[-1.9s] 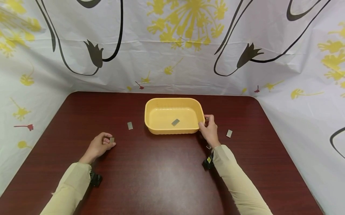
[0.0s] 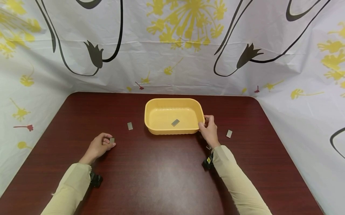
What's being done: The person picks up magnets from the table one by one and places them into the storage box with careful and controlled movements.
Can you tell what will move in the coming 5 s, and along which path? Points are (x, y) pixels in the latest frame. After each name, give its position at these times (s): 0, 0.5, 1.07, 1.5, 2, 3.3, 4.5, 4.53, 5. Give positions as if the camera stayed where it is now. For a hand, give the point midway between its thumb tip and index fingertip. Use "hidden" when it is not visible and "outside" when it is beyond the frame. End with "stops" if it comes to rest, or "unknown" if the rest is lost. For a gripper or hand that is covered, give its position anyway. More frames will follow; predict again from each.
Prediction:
silver rectangular magnet: (112, 141) (112, 141) (113, 142) (117, 140) (121, 136) (134, 124) (149, 116) (149, 116) (158, 113)
left hand: (116, 140) (116, 141) (116, 141) (120, 138) (124, 134) (137, 122) (152, 114) (153, 113) (161, 110)

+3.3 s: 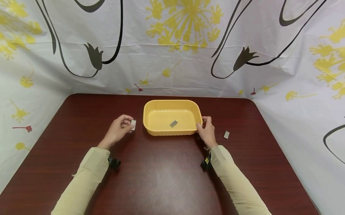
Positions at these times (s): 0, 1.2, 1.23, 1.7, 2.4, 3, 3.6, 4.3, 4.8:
silver rectangular magnet: (133, 125) (148, 117) (148, 116) (157, 114) (164, 115) (166, 116) (165, 117) (164, 119) (163, 121)
left hand: (136, 123) (151, 114) (151, 114) (160, 111) (168, 113) (170, 115) (168, 114) (167, 117) (167, 119)

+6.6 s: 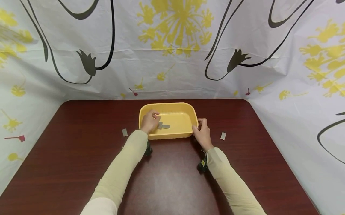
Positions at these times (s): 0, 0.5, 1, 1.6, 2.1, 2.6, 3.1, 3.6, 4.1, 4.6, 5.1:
left hand: (163, 115) (162, 115) (162, 115) (162, 114) (162, 114) (162, 114) (163, 112) (163, 110) (161, 111) (155, 112) (150, 115)

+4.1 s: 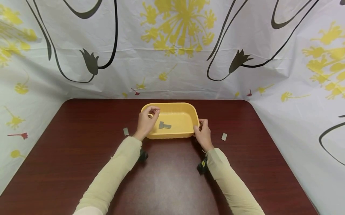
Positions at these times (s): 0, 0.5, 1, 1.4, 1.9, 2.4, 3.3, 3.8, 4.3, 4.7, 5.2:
left hand: (162, 110) (157, 111) (152, 115) (147, 116) (140, 118) (134, 120) (128, 125) (127, 127) (129, 130) stops

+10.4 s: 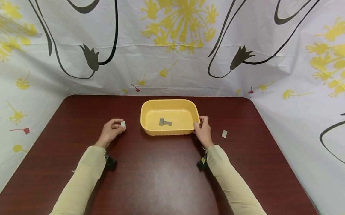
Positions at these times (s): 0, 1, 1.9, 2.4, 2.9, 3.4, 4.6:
silver rectangular magnet: (123, 125) (129, 120) (136, 115) (139, 114) (143, 114) (146, 113) (157, 114)
left hand: (127, 124) (133, 120) (140, 115) (143, 114) (146, 114) (150, 114) (161, 114)

